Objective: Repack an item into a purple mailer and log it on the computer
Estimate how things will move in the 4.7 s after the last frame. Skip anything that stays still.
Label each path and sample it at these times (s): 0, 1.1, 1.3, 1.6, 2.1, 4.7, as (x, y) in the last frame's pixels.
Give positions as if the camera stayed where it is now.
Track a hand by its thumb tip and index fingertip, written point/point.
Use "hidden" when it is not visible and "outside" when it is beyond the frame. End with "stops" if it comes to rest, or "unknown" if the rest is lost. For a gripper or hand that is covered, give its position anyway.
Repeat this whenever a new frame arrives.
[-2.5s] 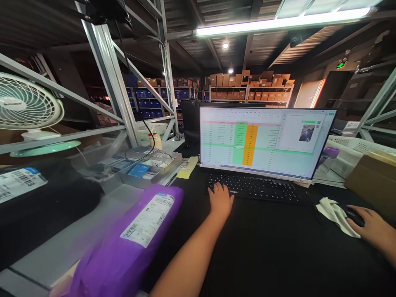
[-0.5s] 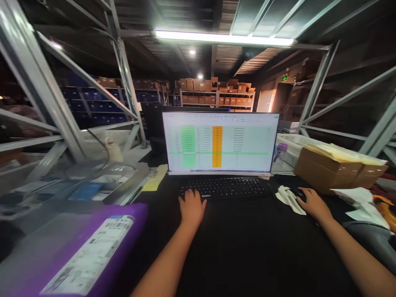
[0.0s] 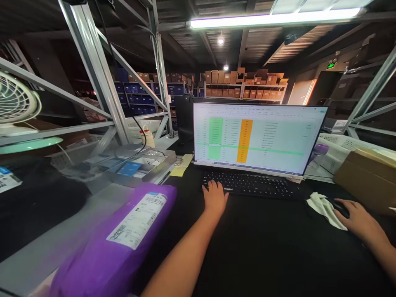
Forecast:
right hand: (333, 209)/(334, 201) (334, 208)/(334, 201) (333, 208)/(334, 201) (333, 208)/(333, 201) (335, 209)/(335, 202) (341, 213)/(336, 205)

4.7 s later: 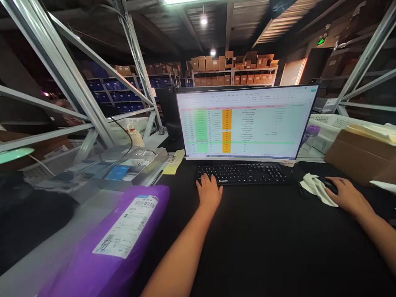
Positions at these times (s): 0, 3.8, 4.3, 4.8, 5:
left hand: (219, 186)/(212, 177) (225, 185)/(221, 177) (215, 184)/(210, 177) stops
right hand: (332, 191)/(327, 183) (324, 186)/(327, 178) stops

